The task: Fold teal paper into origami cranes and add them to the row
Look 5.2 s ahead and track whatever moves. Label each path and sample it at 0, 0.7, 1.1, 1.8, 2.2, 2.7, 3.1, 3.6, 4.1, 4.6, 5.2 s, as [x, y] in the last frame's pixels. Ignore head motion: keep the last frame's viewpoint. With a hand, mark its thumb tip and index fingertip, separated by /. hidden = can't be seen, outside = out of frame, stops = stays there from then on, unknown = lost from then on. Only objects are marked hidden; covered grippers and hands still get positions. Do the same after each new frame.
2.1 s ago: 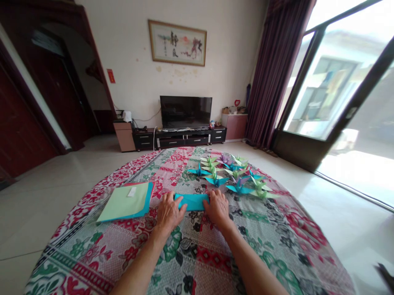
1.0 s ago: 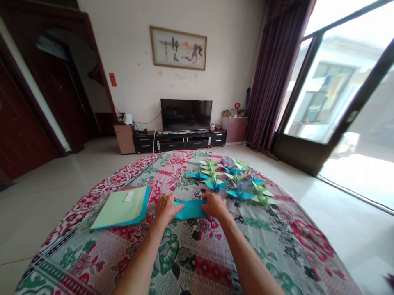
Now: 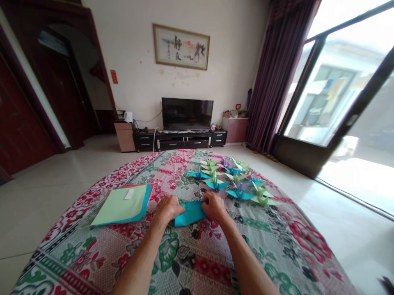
teal origami paper sheet: [190, 213] [193, 197] [193, 197] [193, 197] [193, 197] [191, 204] [191, 206] stops
left hand: [182, 209]/[178, 207] [183, 192]/[181, 189] [183, 191]/[181, 188] [182, 190]/[180, 189] [181, 190]/[180, 189] [179, 196]/[180, 196] [179, 200]/[180, 200] [182, 197]/[183, 202] [188, 211]/[183, 205] stops
right hand: [207, 204]/[203, 202] [209, 192]/[208, 188] [208, 192]/[209, 185] [208, 193]/[209, 185] [209, 192]/[210, 186] [206, 200]/[204, 191] [206, 203]/[201, 193] [199, 202]/[195, 204] [194, 210]/[197, 205] [207, 211]/[203, 204] [199, 209]/[204, 203]

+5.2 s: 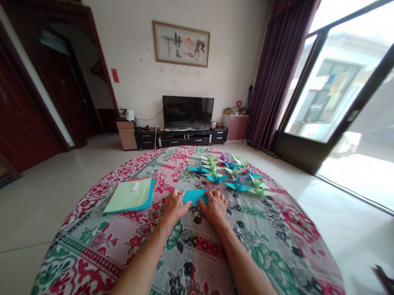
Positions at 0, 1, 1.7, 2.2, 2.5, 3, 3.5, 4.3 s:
teal origami paper sheet: [195, 197] [194, 200] [191, 196] [192, 200] [192, 200] [191, 195] [192, 194] [192, 190]
left hand: [190, 202]/[186, 194] [190, 206]/[193, 202] [183, 186]/[173, 177] [180, 197]/[186, 192] [171, 200]/[182, 194] [177, 202]/[183, 200] [180, 194]/[178, 193] [183, 193]/[178, 185]
right hand: [200, 200]/[205, 195] [202, 199]/[203, 193] [195, 198]/[195, 192] [196, 199]/[192, 193] [207, 198]/[198, 196] [205, 199]/[203, 202] [206, 196]/[207, 200] [206, 184]/[205, 186]

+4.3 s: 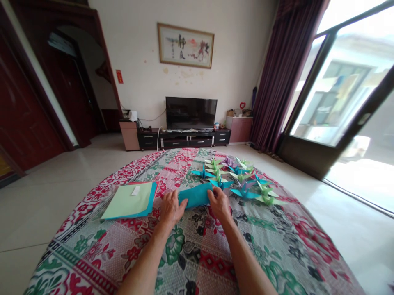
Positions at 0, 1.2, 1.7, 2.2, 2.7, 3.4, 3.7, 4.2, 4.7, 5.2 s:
teal origami paper sheet: [195, 196] [193, 194] [193, 195] [191, 202] stops
left hand: [185, 199]/[180, 190] [180, 190]/[177, 196] [179, 191]/[177, 198] [175, 197]/[176, 201] [175, 198]/[176, 191] [188, 206]/[182, 202] [186, 207]/[182, 200] [175, 208]/[181, 202] [169, 211]/[181, 204] [189, 208]/[181, 203]
right hand: [210, 190]/[209, 192] [208, 193]/[212, 183] [208, 192]/[213, 183] [206, 200]/[205, 187] [207, 201]/[204, 188] [195, 206]/[198, 202] [199, 206]/[200, 202] [209, 206]/[200, 202] [211, 208]/[201, 202] [197, 208]/[202, 202]

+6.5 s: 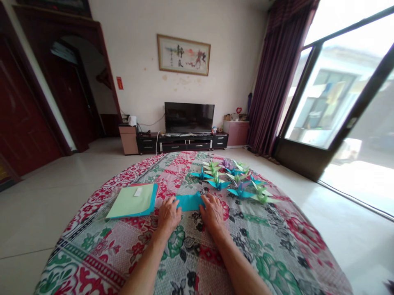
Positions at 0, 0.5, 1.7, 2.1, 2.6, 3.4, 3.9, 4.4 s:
teal origami paper sheet: [190, 202] [190, 202] [190, 188] [190, 189] [191, 191] [190, 189] [192, 196] [192, 200]
left hand: [179, 207]/[180, 202] [179, 206]/[180, 203] [182, 196]/[181, 197] [181, 196]/[181, 194] [181, 201]/[182, 199] [182, 195]/[179, 191] [183, 200]/[184, 192] [183, 203]/[189, 194]
right hand: [203, 206]/[201, 196] [205, 204]/[200, 200] [206, 193]/[209, 189] [203, 195]/[207, 191] [204, 196]/[204, 193] [203, 196]/[203, 194] [202, 199]/[202, 193] [201, 200]/[200, 197]

